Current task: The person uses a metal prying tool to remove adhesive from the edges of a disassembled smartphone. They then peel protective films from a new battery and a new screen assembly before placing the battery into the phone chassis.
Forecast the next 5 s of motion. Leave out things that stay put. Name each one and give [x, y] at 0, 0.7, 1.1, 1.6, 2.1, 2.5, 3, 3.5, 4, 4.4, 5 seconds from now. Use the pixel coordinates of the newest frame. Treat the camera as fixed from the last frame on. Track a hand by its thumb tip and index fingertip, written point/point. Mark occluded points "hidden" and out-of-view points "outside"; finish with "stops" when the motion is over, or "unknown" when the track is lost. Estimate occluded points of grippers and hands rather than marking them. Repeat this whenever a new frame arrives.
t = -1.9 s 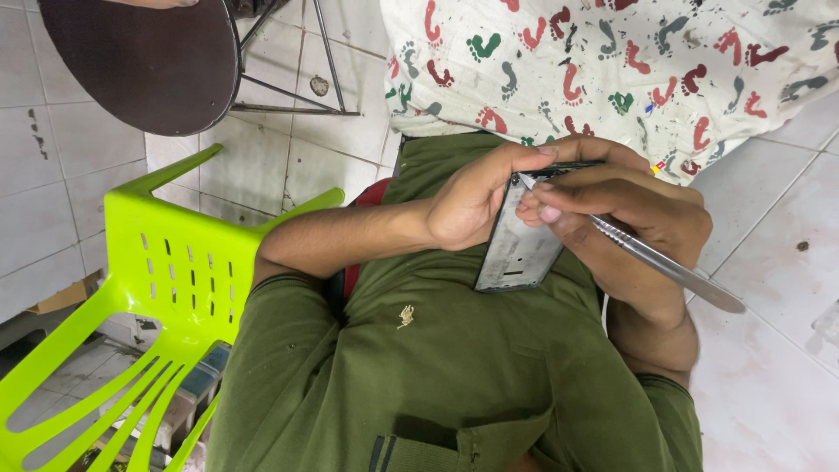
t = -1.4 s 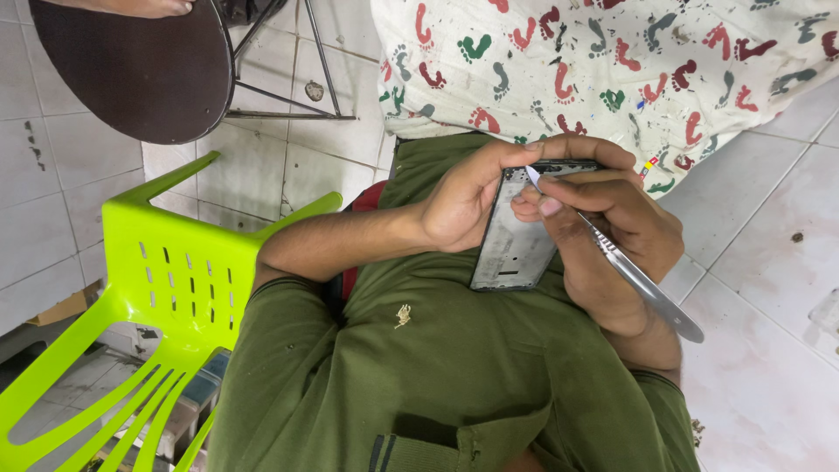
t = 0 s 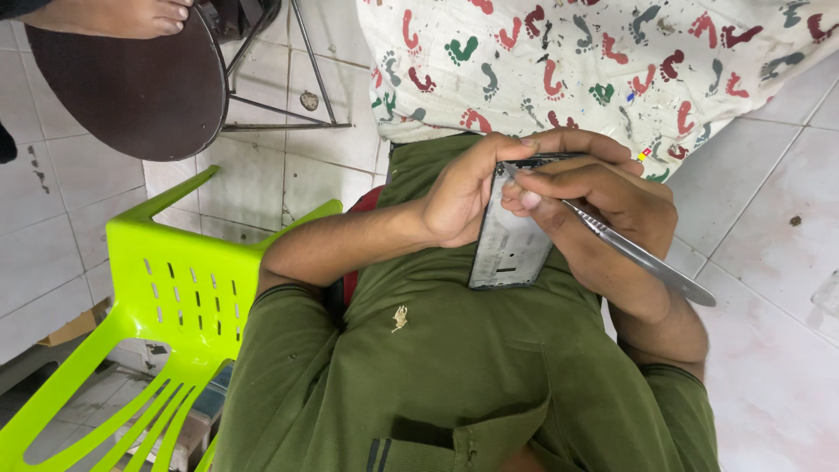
metal scalpel prying tool: [610, 236] [617, 227] [620, 231] [625, 224] [621, 230] [600, 268] [641, 260] [642, 228] [643, 230] [628, 230] [630, 231]
left hand: [523, 143]/[569, 169] [525, 138]/[580, 150] [524, 139]/[550, 174] [526, 141]/[523, 192] [530, 135]/[581, 150] [537, 140]/[605, 159] [542, 143]/[602, 163] [534, 125]/[587, 131] [542, 128]/[601, 144] [544, 118]/[608, 128] [548, 117]/[612, 137]
right hand: [525, 190]/[524, 180] [533, 197]/[529, 184] [530, 206]/[522, 199] [535, 194]/[537, 184] [528, 182]/[526, 168] [523, 196]/[532, 171] [526, 191]/[535, 175] [534, 170]/[541, 160] [522, 177]/[527, 161] [534, 164]/[544, 150] [537, 161]/[544, 150]

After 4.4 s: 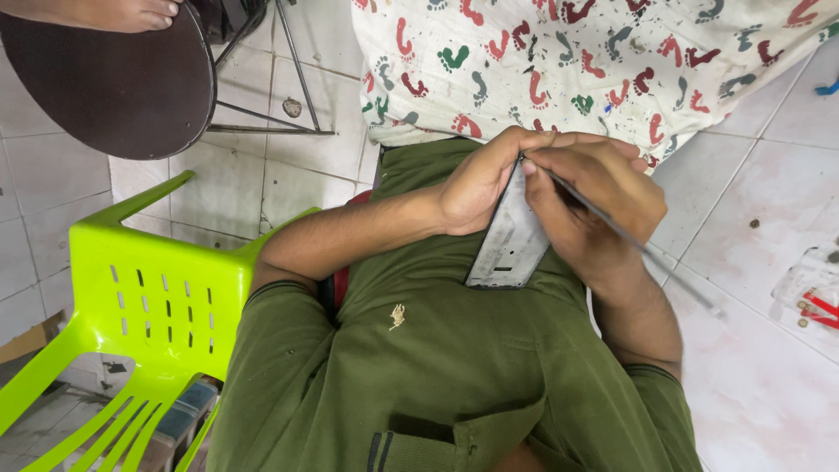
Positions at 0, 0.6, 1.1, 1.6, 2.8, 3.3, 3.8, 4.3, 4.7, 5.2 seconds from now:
disassembled smartphone chassis: [514, 228] [516, 228] [525, 210] [598, 191] [566, 148] [581, 148] [576, 131] [598, 133] [607, 100] [637, 76]
metal scalpel prying tool: [621, 233] [623, 235] [618, 268] [686, 347] [597, 291] [589, 298] [574, 298] [593, 325] [611, 297] [627, 275]
left hand: [540, 130]/[598, 142] [543, 129]/[601, 151] [538, 114]/[613, 146] outside/[739, 85] [586, 28]/[681, 103] [586, 30]/[691, 92] outside/[671, 53] outside/[717, 8] outside [559, 28]/[628, 5]
right hand: [534, 171]/[544, 157] [536, 168]/[545, 158] [537, 191]/[552, 185] [653, 278]/[671, 287] [513, 208]/[531, 189] [517, 205]/[532, 189] [498, 225]/[510, 211] [511, 262]/[545, 260] [570, 214]/[589, 219] [533, 188]/[549, 173]

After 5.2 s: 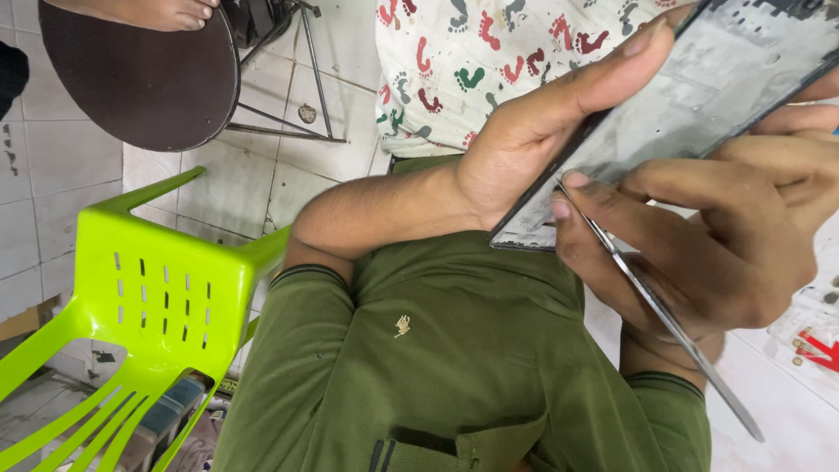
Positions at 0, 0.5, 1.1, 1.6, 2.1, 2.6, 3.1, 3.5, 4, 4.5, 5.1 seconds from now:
disassembled smartphone chassis: [669, 118] [665, 129] [611, 174] [612, 178] [628, 111] [624, 103] [599, 152] [619, 145] [657, 191] [709, 198] [621, 31]
metal scalpel prying tool: [655, 304] [679, 306] [736, 243] [719, 262] [564, 296] [582, 282] [726, 189] [778, 126] hidden hidden [592, 262]
left hand: [600, 68]/[664, 53] [624, 71]/[681, 60] [649, 67]/[698, 42] [638, 74]/[685, 52] [612, 57]/[693, 55] [613, 39]/[697, 49] [625, 67]/[673, 88] [627, 72]/[675, 75] [620, 96]/[740, 122] [637, 111]/[765, 136] [547, 126]/[592, 10]
right hand: [565, 213]/[585, 200] [572, 202]/[585, 192] [634, 166]/[661, 152] [617, 142]/[644, 140] [508, 202]/[525, 207] [507, 205]/[522, 199] [624, 129]/[650, 114] [712, 91]/[708, 86] outside/[829, 115] outside [559, 165]/[602, 174]

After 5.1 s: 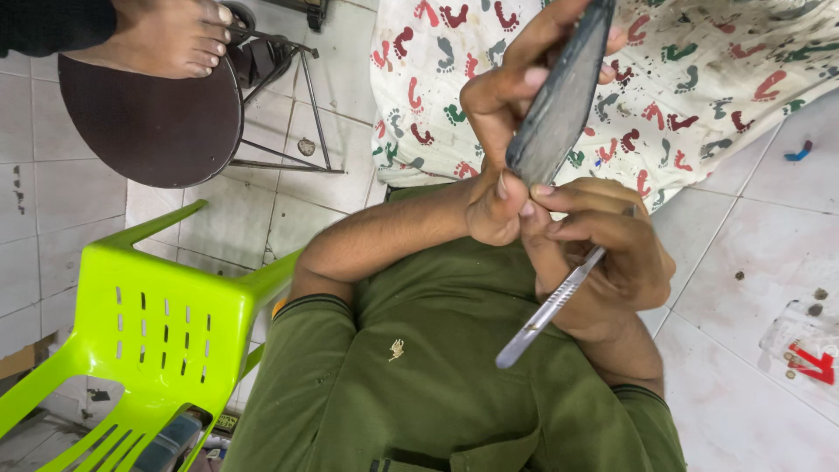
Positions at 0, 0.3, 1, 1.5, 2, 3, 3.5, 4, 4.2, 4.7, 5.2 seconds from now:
disassembled smartphone chassis: [564, 94] [579, 97] [576, 134] [630, 164] [582, 128] [581, 173] [589, 181] [590, 181] [588, 184] [590, 198] [583, 218]
metal scalpel prying tool: [561, 294] [622, 283] [638, 261] [615, 357] [645, 341] [663, 280] [674, 281] [665, 278] [649, 277] [675, 284] [690, 286]
left hand: [511, 173]/[537, 79] [502, 140]/[548, 53] [481, 43]/[648, 15] [542, 74]/[680, 44] [466, 70]/[618, 21] [632, 221]/[618, 130] [604, 224]/[610, 155] [611, 230]/[609, 131] [607, 234]/[606, 126] [603, 251]/[607, 137] [579, 199]/[598, 134]
right hand: [526, 205]/[563, 213] [558, 211]/[592, 223] [647, 191]/[657, 208] [650, 262]/[664, 272] [584, 363]/[593, 318] [643, 235]/[635, 197] [651, 215]/[641, 202] [643, 221]/[635, 213] [629, 221]/[632, 210] [649, 227]/[643, 214] [658, 224]/[648, 209]

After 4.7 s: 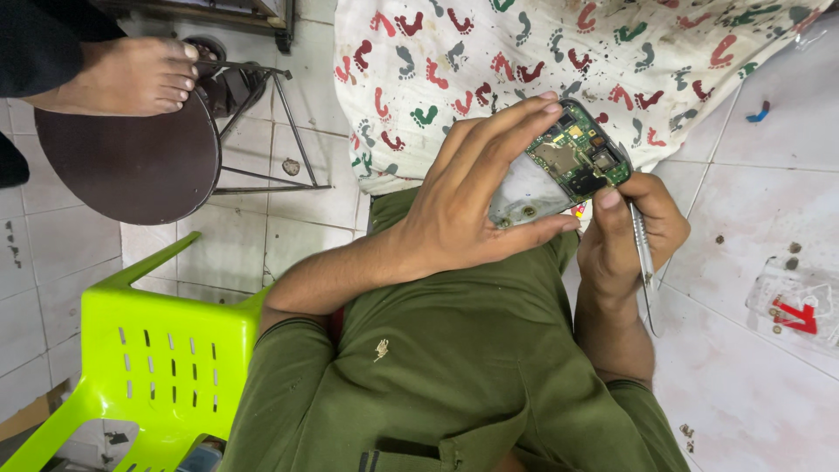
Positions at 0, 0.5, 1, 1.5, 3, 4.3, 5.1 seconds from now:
disassembled smartphone chassis: [548, 173] [544, 193] [534, 188] [536, 187] [439, 133] [455, 107] [485, 135]
metal scalpel prying tool: [642, 246] [657, 247] [622, 253] [628, 254] [532, 148] [540, 146] [540, 146]
left hand: [565, 223]/[546, 111] [531, 175]/[539, 109] [528, 148]/[551, 114] [523, 155]/[541, 101] [397, 65]/[479, 58] [477, 95]/[478, 58] [515, 132]/[478, 55]
right hand: [610, 194]/[605, 183] [619, 190]/[609, 176] [591, 196]/[588, 188] [590, 190]/[590, 186] [540, 161]/[542, 130] [535, 162]/[538, 153] [493, 201]/[505, 159]

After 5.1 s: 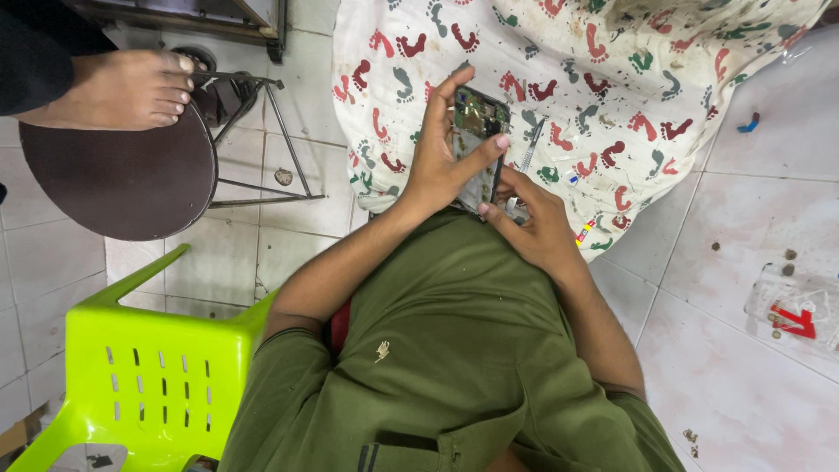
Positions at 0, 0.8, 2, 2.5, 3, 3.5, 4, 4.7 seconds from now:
disassembled smartphone chassis: [476, 147] [438, 152] [433, 169] [433, 158] [435, 146] [439, 168] [450, 180] [459, 175]
cream and orange toothbrush: hidden hidden hidden hidden hidden [539, 150] [547, 156] [566, 157]
left hand: [505, 144]/[467, 71] [392, 112]/[474, 60] [397, 131]/[474, 75] [405, 121]/[475, 69] [403, 95]/[471, 58] [413, 98]/[500, 93] [427, 115]/[506, 114] [435, 114]/[518, 113]
right hand: [486, 210]/[496, 170] [546, 202]/[547, 212] [678, 6]/[658, 16] unknown

